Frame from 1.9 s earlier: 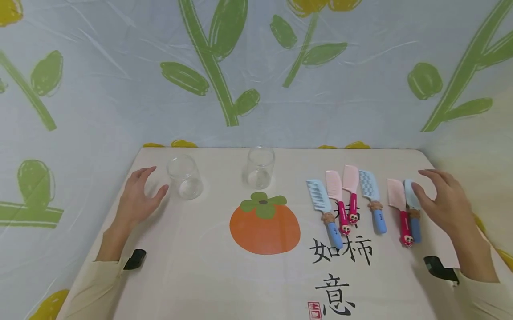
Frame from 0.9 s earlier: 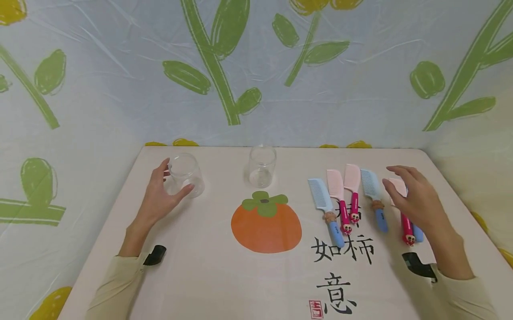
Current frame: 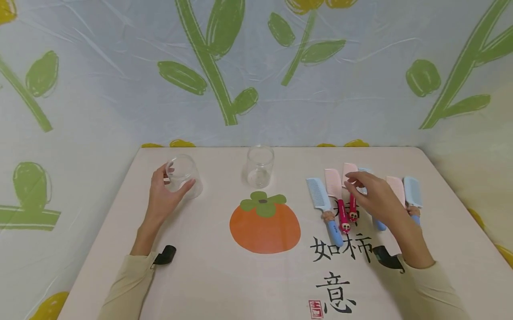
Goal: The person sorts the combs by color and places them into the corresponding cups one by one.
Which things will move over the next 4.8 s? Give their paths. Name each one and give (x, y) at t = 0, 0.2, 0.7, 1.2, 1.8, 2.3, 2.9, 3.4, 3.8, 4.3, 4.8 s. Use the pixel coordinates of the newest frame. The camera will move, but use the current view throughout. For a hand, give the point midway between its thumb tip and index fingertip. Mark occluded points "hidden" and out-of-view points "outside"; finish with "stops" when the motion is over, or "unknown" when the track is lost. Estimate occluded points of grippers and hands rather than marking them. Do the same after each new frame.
light blue comb with bear handle: (325, 211) (325, 211) (325, 211) (322, 211) (318, 211) (305, 187) (287, 171) (269, 161) (256, 150) (238, 138) (217, 132)
right hand: (355, 183) (347, 187) (336, 197) (328, 202) (324, 205) (316, 183) (299, 169) (282, 158) (268, 149) (250, 140) (228, 134)

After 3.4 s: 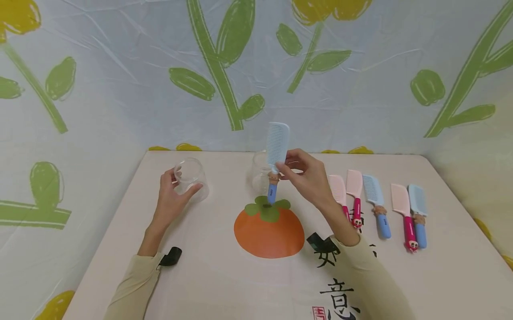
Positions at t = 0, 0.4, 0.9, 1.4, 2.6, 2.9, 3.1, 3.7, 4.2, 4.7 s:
light blue comb with bear handle: (275, 165) (262, 155) (245, 143) (225, 136) (187, 159) (184, 166) (183, 167) (188, 166) stops
right hand: (288, 163) (274, 154) (257, 144) (236, 139) (198, 157) (195, 164) (195, 165) (205, 168) (223, 169) (247, 170)

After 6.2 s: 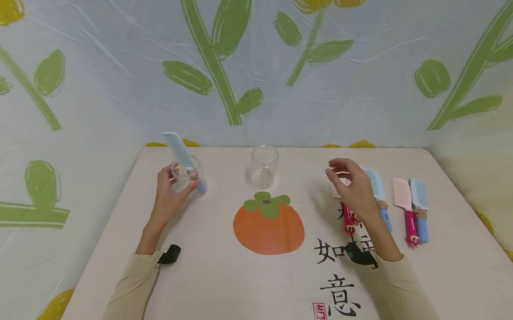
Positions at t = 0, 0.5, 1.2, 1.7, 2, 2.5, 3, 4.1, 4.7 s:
light blue comb with bear handle: (379, 200) (379, 200) (379, 200) (379, 200) (379, 200) (380, 199) (381, 187) (357, 164) (327, 159)
right hand: (337, 168) (369, 175) (385, 185) (387, 190) (389, 192) (391, 192) (394, 182) (373, 160) (341, 154)

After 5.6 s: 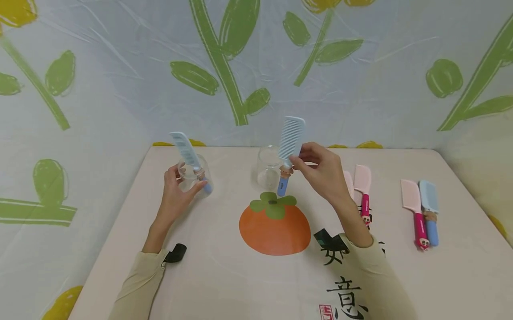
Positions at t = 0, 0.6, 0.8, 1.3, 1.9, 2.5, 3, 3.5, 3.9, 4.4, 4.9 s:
light blue comb with bear handle: (289, 158) (265, 151) (254, 148) (234, 145) (213, 133) (192, 136) (185, 152) (181, 159) (188, 162) stops
right hand: (301, 156) (277, 149) (267, 146) (246, 143) (224, 134) (205, 138) (196, 149) (193, 157) (201, 153) (213, 158) (227, 163)

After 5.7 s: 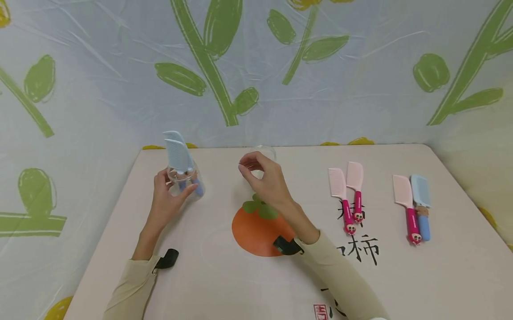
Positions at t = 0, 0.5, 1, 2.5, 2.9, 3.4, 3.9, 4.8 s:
light blue comb with bear handle: (422, 206) (422, 206) (422, 206) (422, 206) (422, 206) (420, 207) (422, 208) (437, 202)
right hand: (248, 166) (272, 165) (309, 164) (410, 178) (423, 189) (431, 195) (432, 197) (447, 191)

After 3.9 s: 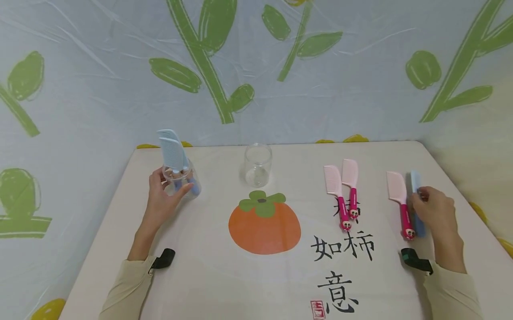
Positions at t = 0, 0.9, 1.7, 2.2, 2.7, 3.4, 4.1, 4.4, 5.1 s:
light blue comb with bear handle: (417, 203) (431, 195) (425, 174) (407, 167) (374, 161) (328, 157) (285, 154) (264, 151) (233, 140)
right hand: (426, 193) (441, 187) (440, 166) (419, 160) (389, 155) (341, 152) (297, 151) (278, 148) (244, 138)

